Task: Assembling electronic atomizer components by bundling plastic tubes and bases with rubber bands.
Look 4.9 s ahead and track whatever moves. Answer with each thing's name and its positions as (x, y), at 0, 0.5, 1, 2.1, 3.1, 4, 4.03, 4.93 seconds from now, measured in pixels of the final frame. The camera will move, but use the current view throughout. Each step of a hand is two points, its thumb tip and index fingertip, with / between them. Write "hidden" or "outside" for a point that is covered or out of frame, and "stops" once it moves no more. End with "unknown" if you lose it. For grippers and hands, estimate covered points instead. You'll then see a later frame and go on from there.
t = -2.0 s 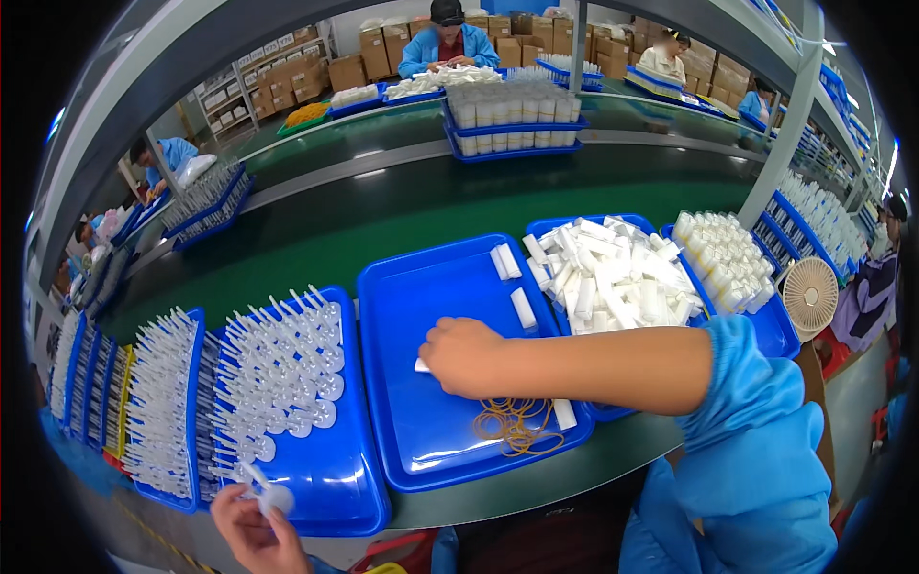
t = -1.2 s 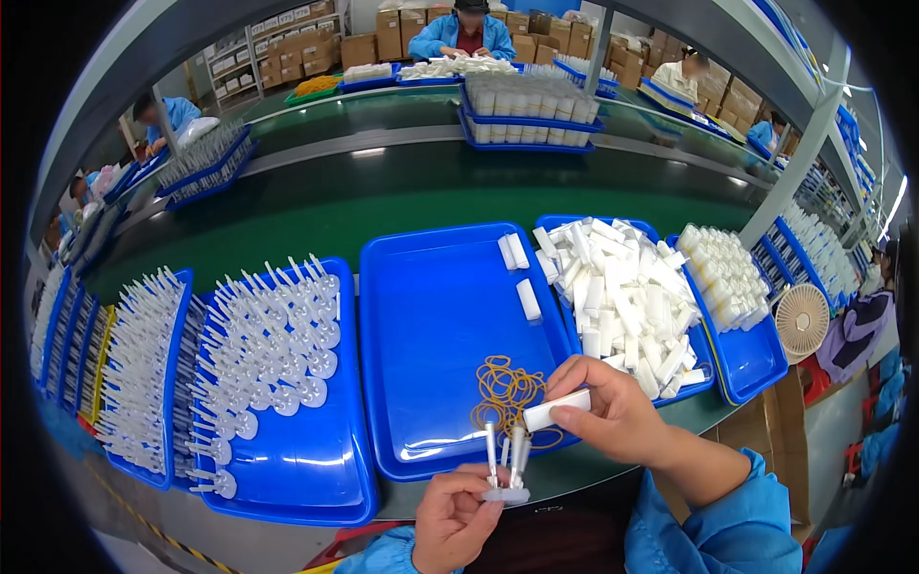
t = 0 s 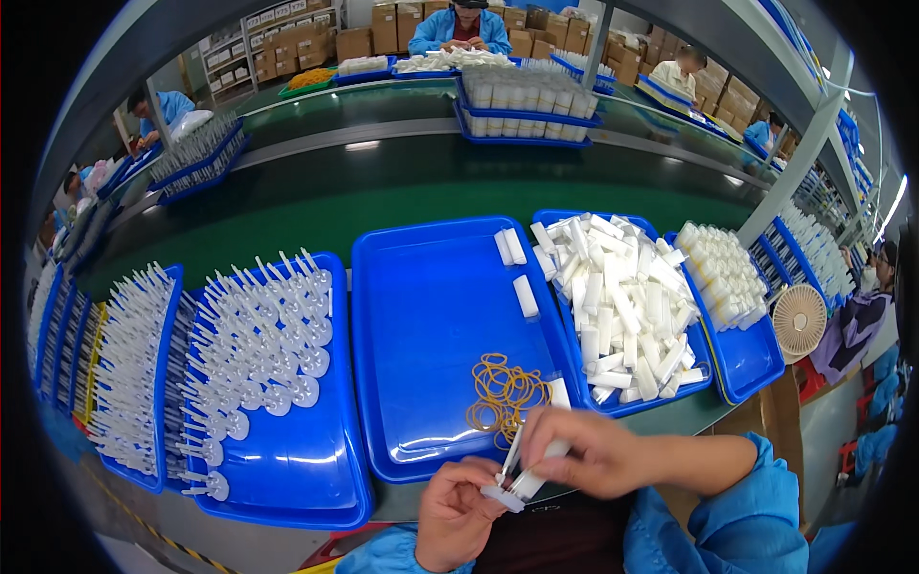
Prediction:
clear pronged plastic base: (503, 497) (455, 481) (466, 489) (518, 515) (454, 490) (525, 522) (526, 523) (503, 516)
white plastic tube: (536, 474) (475, 439) (488, 446) (539, 499) (476, 459) (534, 498) (533, 498) (497, 470)
white plastic tube: (514, 245) (502, 291) (486, 346) (560, 455) (466, 454) hidden hidden hidden
white plastic tube: (503, 248) (494, 245) (440, 359) (440, 359) (445, 401) (553, 517) (553, 514) (517, 482)
left hand: (498, 501)/(478, 476) (455, 486)/(428, 471) (467, 495)/(454, 480) (512, 520)/(518, 520) (458, 495)/(458, 487) (523, 546)/(533, 548) (519, 546)/(534, 546) (507, 523)/(491, 504)
right hand: (537, 470)/(535, 462) (494, 248)/(505, 226) (469, 342)/(470, 323) (546, 456)/(552, 439) (467, 398)/(446, 392) (574, 509)/(560, 496) (572, 507)/(558, 494) (517, 473)/(511, 445)

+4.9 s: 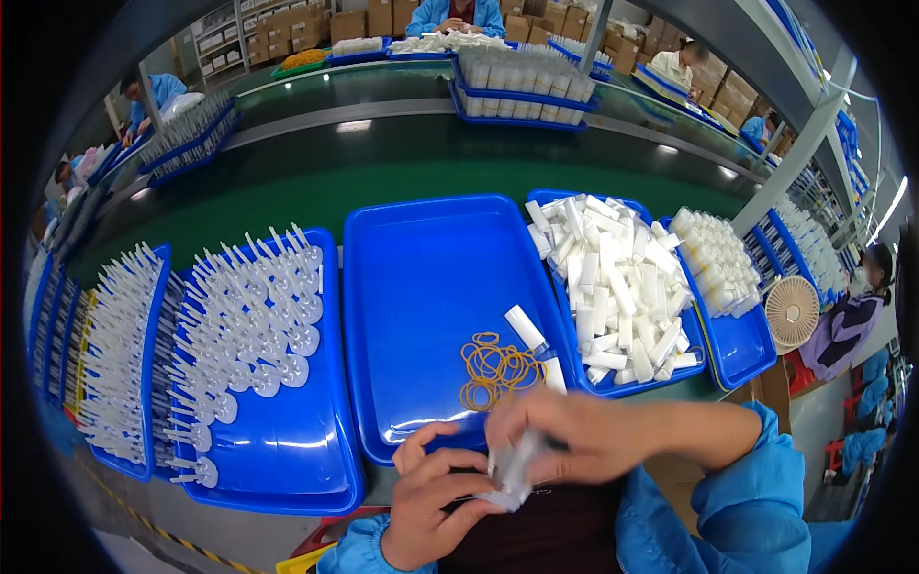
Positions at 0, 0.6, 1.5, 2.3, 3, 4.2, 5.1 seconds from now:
clear pronged plastic base: (498, 499) (485, 479) (529, 501) (509, 536) (434, 475) (524, 509) hidden
white plastic tube: (492, 451) (467, 430) (514, 446) hidden hidden hidden hidden
white plastic tube: (517, 462) (508, 437) (565, 465) hidden hidden hidden hidden
white plastic tube: (526, 329) (510, 333) (573, 413) (520, 517) hidden hidden hidden
tan rubber band: hidden hidden hidden hidden (513, 367) (535, 508) hidden
left hand: (503, 506)/(486, 487) (496, 488)/(488, 473) (529, 506)/(532, 496) (534, 550)/(541, 510) (487, 469)/(465, 454) (520, 517)/(505, 460) (256, 392)/(260, 352)
right hand: (514, 453)/(508, 425) (505, 349)/(491, 321) (563, 423)/(565, 399) (539, 503)/(532, 477) (527, 366)/(532, 356) (546, 531)/(525, 489) (752, 285)/(758, 286)

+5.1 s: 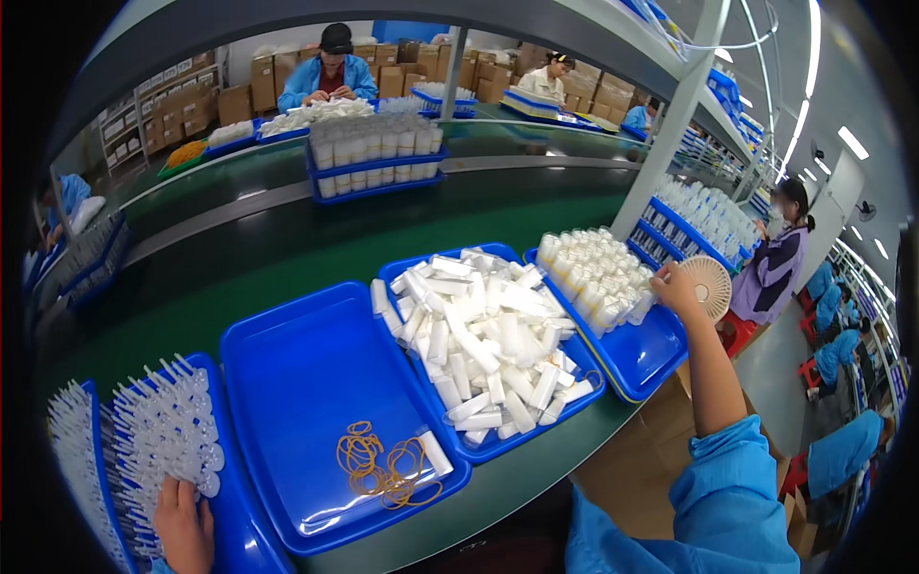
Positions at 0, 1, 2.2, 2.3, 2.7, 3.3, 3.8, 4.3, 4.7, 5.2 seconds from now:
clear pronged plastic base: hidden (269, 573) (430, 552) (430, 552) (433, 553) (387, 548) (418, 546) (458, 567) outside (435, 555)
white plastic tube: hidden hidden (430, 466) (432, 466) (450, 511) (386, 507) (433, 517) (485, 548) (501, 560) (450, 521)
white plastic tube: hidden (385, 322) (376, 427) (376, 427) (376, 427) (377, 418) (395, 464) (465, 516) (497, 537) (479, 532)
left hand: (196, 505)/(186, 471) outside/(242, 564) (427, 555)/(432, 550) (427, 555)/(432, 549) (438, 563)/(438, 558) (396, 547)/(377, 538) (420, 548)/(416, 542) outside outside (444, 559)/(433, 548)
right hand: (654, 281)/(661, 279) (407, 321)/(388, 317) (427, 465)/(410, 437) (426, 468)/(413, 444) (441, 493)/(443, 489) (391, 420)/(365, 397) (390, 443)/(375, 434) (470, 493)/(468, 490) (500, 532)/(492, 526) (482, 432)/(467, 403)

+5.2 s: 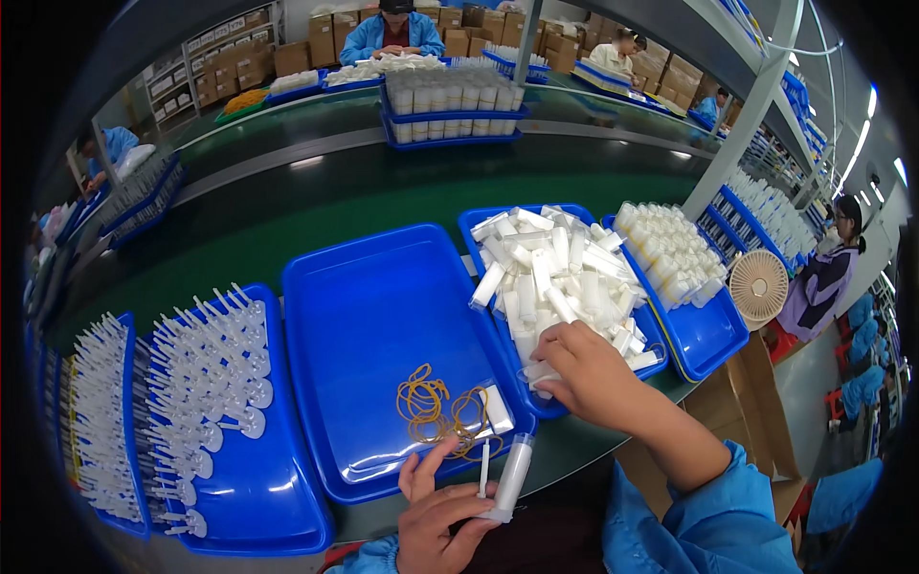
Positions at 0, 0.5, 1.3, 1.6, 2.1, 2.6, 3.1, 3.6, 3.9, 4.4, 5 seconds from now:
clear pronged plastic base: (491, 512) (510, 522) (515, 518) (514, 521) (518, 550) (489, 519) (511, 514) (507, 517) (509, 536) (476, 562) (404, 511)
white plastic tube: (513, 476) (545, 491) (547, 496) (544, 505) hidden hidden hidden hidden hidden hidden hidden
white plastic tube: (545, 489) (528, 482) (526, 487) (517, 492) hidden hidden hidden hidden hidden hidden hidden
white plastic tube: (543, 373) (548, 421) (544, 430) (547, 457) (544, 519) (507, 478) (538, 483) (531, 491) hidden hidden hidden
white plastic tube: hidden hidden hidden (549, 380) (549, 380) (553, 381) (536, 423) (531, 444) (536, 484) hidden hidden
left hand: (500, 517)/(490, 504) (516, 529)/(513, 516) (520, 528)/(518, 516) (515, 534)/(521, 527) (525, 552)/(506, 530) (504, 527)/(492, 512) (519, 524)/(515, 511) (517, 528)/(514, 518) (519, 539)/(515, 517) outside/(534, 527) (458, 520)/(426, 494)
right hand: (549, 389)/(539, 356) (544, 411)/(539, 367) (546, 419)/(536, 411) (554, 439)/(548, 433) (547, 523)/(533, 511) (558, 377)/(549, 364) (536, 404)/(518, 394) (533, 436)/(533, 423) (535, 476)/(535, 463) outside/(482, 570) (448, 392)/(448, 380)

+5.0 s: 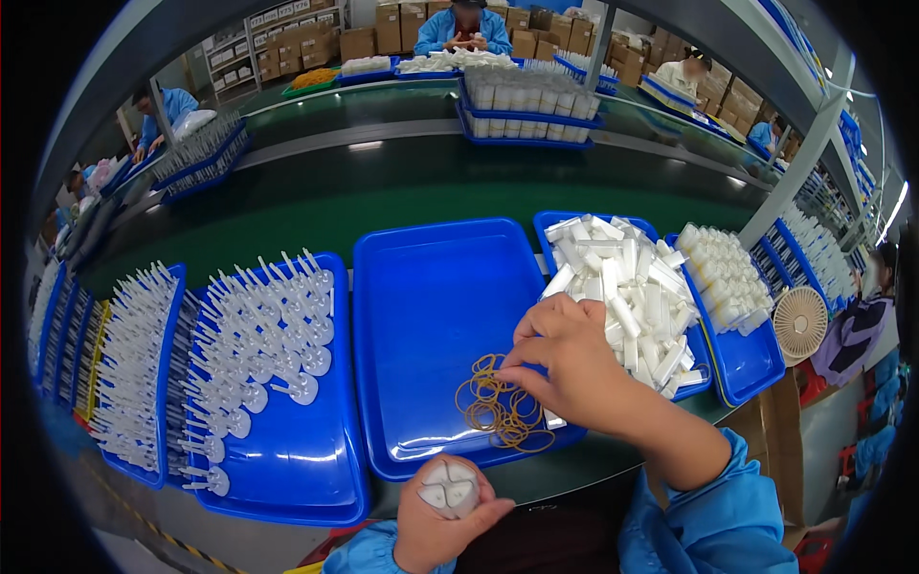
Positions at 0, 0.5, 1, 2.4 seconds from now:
clear pronged plastic base: (449, 492) (454, 496) (489, 487) (535, 491)
tan rubber band: (497, 376) (513, 454) (501, 535) (527, 491)
left hand: (502, 507)/(475, 479) (489, 539)/(493, 477) (532, 495)/(446, 398) (531, 525)/(539, 476)
right hand: (514, 380)/(517, 369) (512, 449)/(518, 438) outside (541, 516)/(537, 480)

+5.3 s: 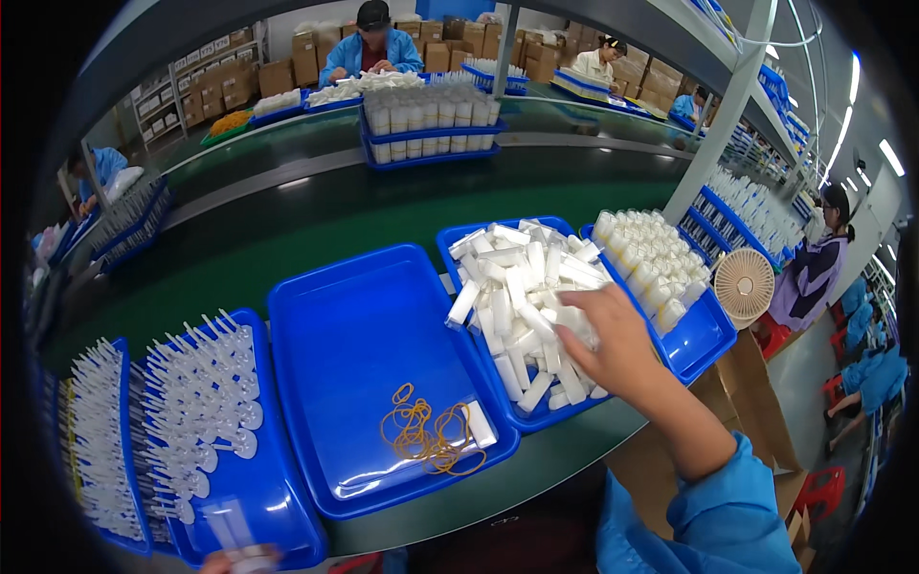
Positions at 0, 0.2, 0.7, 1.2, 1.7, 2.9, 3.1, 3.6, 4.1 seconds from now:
clear pronged plastic base: (247, 554) (438, 529) (501, 521) (494, 524) (469, 527) (495, 527) (490, 533) (459, 520) (483, 520)
white plastic tube: hidden (546, 305) (536, 427) (518, 497) (487, 486) (526, 506) (517, 516) (475, 480) (511, 494)
white plastic tube: hidden hidden hidden hidden (518, 323) (529, 460) (520, 494) (505, 488) (491, 482)
white plastic tube: hidden hidden hidden hidden hidden hidden (488, 338) (483, 329) (492, 427)
left hand: (240, 567)/(223, 557) (440, 540)/(424, 527) (500, 528)/(507, 522) (494, 524)/(483, 512) (471, 529)/(456, 512) (495, 538)/(504, 537) (495, 535)/(480, 516) (470, 519)/(459, 508) (484, 519)/(485, 517)
right hand: (565, 336)/(567, 295) (541, 325)/(534, 286) (512, 413)/(508, 362) (511, 484)/(511, 479) (534, 321)/(506, 310) (526, 464)/(526, 451) (517, 505)/(515, 485) (480, 348)/(477, 309) (488, 410)/(462, 386)

